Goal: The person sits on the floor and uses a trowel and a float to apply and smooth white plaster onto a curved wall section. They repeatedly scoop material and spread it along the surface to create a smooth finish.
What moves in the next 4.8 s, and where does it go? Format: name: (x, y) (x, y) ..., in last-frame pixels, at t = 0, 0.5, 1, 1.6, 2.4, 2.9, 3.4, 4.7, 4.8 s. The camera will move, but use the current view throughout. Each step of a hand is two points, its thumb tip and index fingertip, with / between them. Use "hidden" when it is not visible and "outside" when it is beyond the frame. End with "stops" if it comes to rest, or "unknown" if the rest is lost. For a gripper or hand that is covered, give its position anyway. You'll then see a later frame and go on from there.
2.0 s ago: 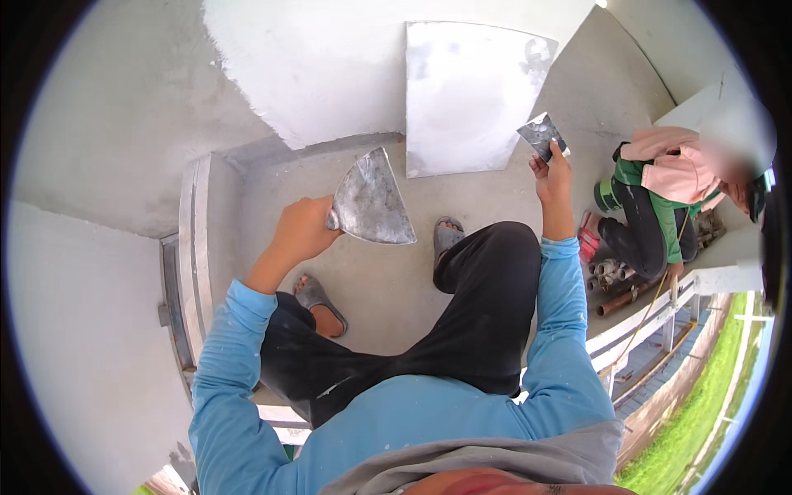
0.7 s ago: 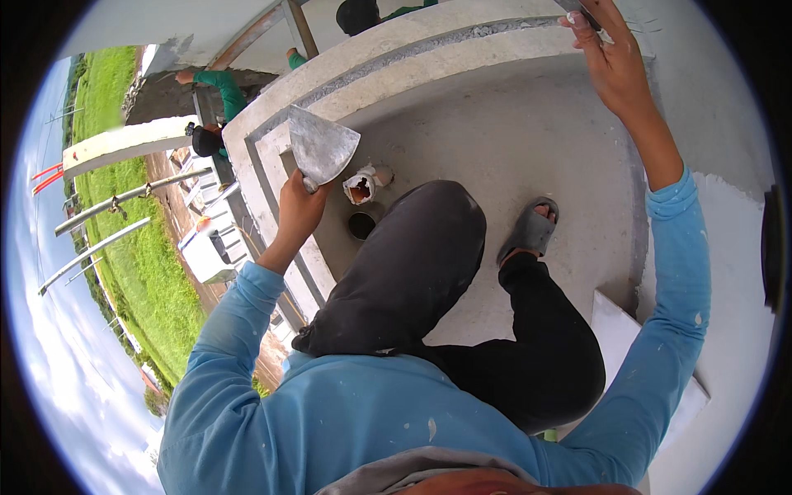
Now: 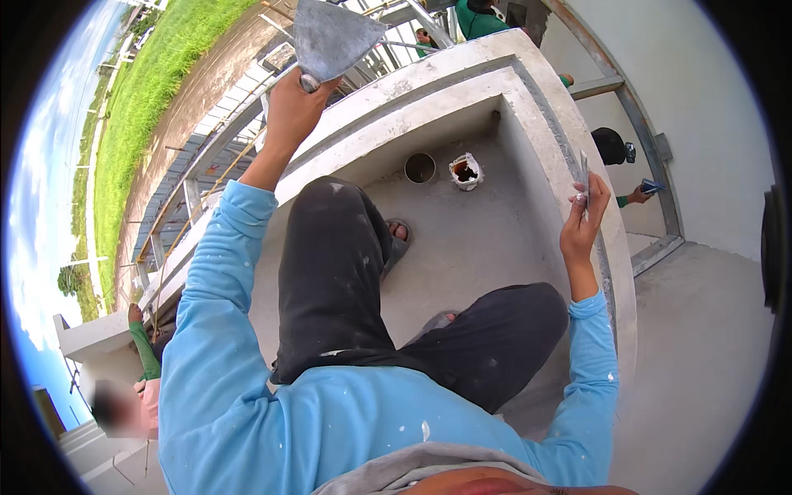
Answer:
wide putty knife with orange and black handle: (325, 49) (298, 143) (302, 118) (435, 114) (408, 138) (416, 110) (409, 115) (406, 134) (403, 131)
small rectangular metal scraper blade: (584, 182) (451, 70) (421, 83) (546, 11) (544, 46) (561, 50) hidden (549, 42) (549, 36)
left hand: (340, 76)/(323, 76) (313, 176)/(312, 165) (287, 137)/(319, 161) (405, 118)/(414, 156) (379, 137)/(379, 173) (396, 119)/(399, 152) (391, 122)/(399, 146) (379, 135)/(383, 166) (377, 133)/(380, 166)
right hand: (581, 194)/(587, 171) (460, 72)/(453, 82) (425, 73)/(386, 66) (552, 3)/outside (535, 32)/(564, 33) (553, 34)/(575, 37) unknown

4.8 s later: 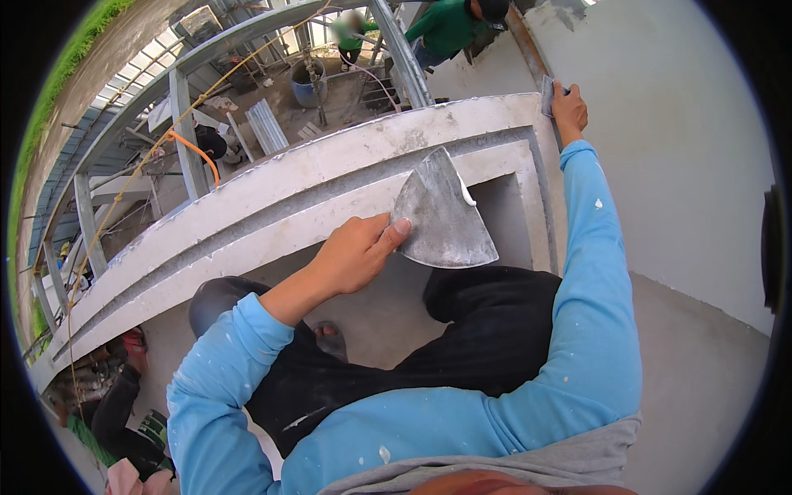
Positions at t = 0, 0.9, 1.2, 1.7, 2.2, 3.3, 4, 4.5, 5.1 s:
small rectangular metal scraper blade: (551, 97) (540, 95) (541, 98) (545, 99) (542, 98) (540, 99) (543, 99) (511, 102) (534, 101)
right hand: (552, 81)/(565, 88) (538, 78)/(555, 85) (539, 80)/(561, 85) (540, 79)/(561, 82) (534, 79)/(555, 81) (538, 81)/(558, 82) (531, 79)/(553, 78) (511, 82)/(534, 77) (528, 78)/(554, 82)

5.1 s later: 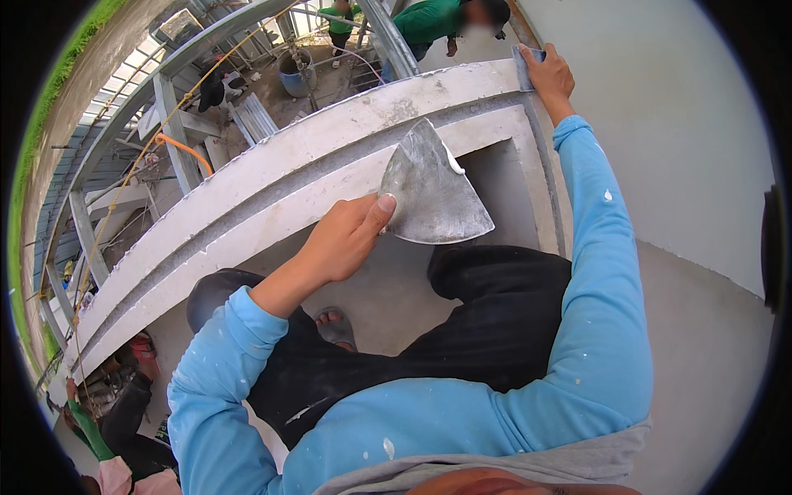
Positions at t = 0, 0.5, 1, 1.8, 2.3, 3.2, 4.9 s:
wide putty knife with orange and black handle: (423, 192) (428, 189) (428, 191) (425, 194) (437, 203) (438, 198) (330, 159)
small rectangular metal scraper blade: (526, 67) (519, 73) (512, 71) (437, 78) (428, 82) (454, 78) (489, 70)
left hand: (391, 194)/(374, 233) (392, 191)/(377, 232) (393, 192)/(380, 231) (392, 194)/(376, 233) (405, 203)/(390, 238) (403, 199)/(392, 234) (320, 180)/(304, 163)
right hand: (517, 44)/(545, 47) (513, 51)/(536, 56) (505, 46)/(531, 44) (424, 60)/(448, 45) (420, 64)/(446, 49) (446, 56)/(473, 45) (509, 5)/outside

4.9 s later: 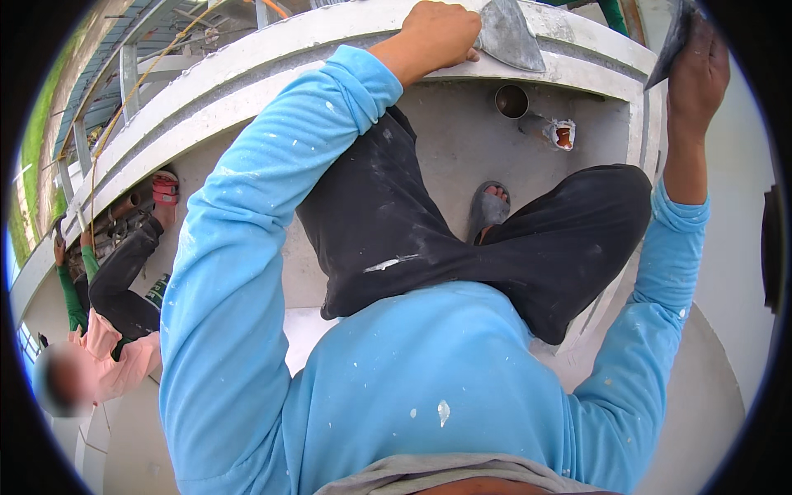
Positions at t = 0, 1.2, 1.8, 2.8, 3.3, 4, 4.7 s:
small rectangular metal scraper blade: (669, 47) outside outside outside stops
left hand: (477, 49)/(464, 30) (383, 333)/(380, 332) (385, 326)/(370, 301) (379, 338)/(389, 307) (387, 299)/(373, 278) (375, 314)/(370, 298) (380, 313)/(367, 291)

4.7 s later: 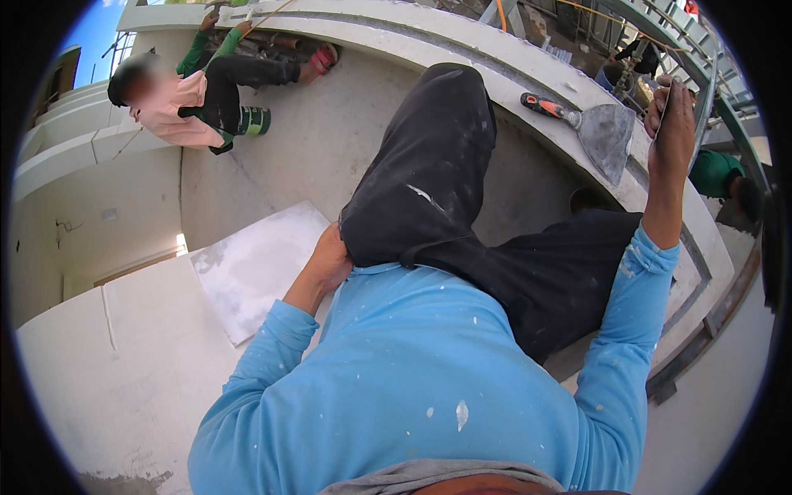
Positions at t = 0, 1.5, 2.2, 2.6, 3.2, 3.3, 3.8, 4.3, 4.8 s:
wide putty knife with orange and black handle: (593, 129) (593, 129) (591, 107) (539, 7) (543, 11) (543, 10) (535, 9) (539, 4) (551, 8)
small rectangular metal scraper blade: (663, 114) (668, 98) (700, 169) (698, 217) (700, 208) (686, 192) (697, 204) (652, 154) (633, 129)
left hand: (363, 226)/(371, 211) (496, 135)/(497, 95) (547, 117)/(551, 92) (529, 44)/(534, 48) (530, 47)/(537, 47) (529, 45)/(538, 45) (523, 44)/(529, 45) (530, 41)/(535, 45) (537, 47)/(547, 50)
right hand: (677, 81)/(659, 73) (691, 93)/(681, 84) (714, 156)/(722, 174) (711, 200)/(726, 228) (706, 183)/(722, 211) (701, 178)/(718, 205) (708, 180)/(721, 213) (659, 135)/(683, 153) (642, 114)/(664, 128)

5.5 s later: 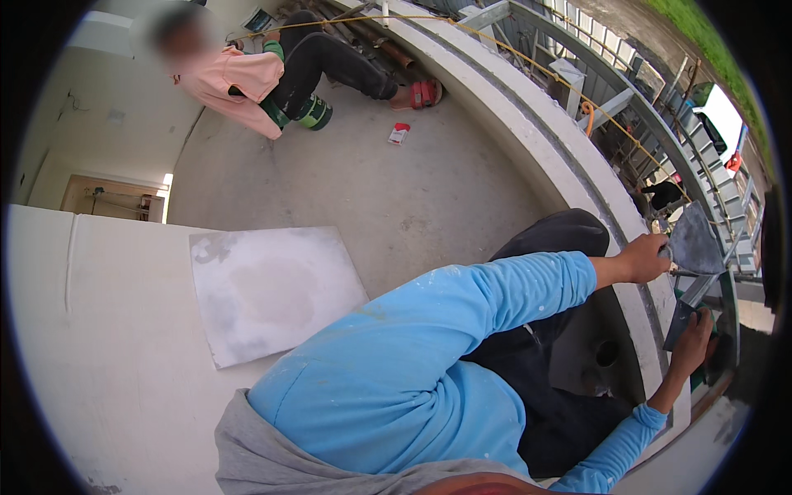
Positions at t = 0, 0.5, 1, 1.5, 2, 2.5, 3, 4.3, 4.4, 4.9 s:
wide putty knife with orange and black handle: (689, 245) (688, 240) (687, 243) (682, 232) (684, 219) (690, 221) (690, 220) (621, 129) (622, 124) (616, 121)
small rectangular metal scraper blade: (681, 325) (674, 326) (673, 330) (678, 319) (671, 328) (674, 312) (660, 282) (632, 234) (628, 223) (625, 211)
left hand: (664, 263)/(661, 252) (662, 261)/(659, 252) (660, 260)/(657, 251) (657, 250)/(657, 252) (662, 242)/(661, 244) (667, 243)/(668, 246) (666, 246)/(667, 248) (637, 177)/(637, 177) (632, 169)/(631, 169) (630, 168)/(628, 163)
right hand: (699, 314)/(705, 310) (693, 314)/(699, 308) (694, 318)/(699, 313) (690, 316)/(700, 321) (682, 324)/(689, 340) (681, 302)/(692, 315) (670, 281)/(685, 294) (649, 234)/(666, 249) (638, 218)/(657, 231) (630, 211)/(648, 225)

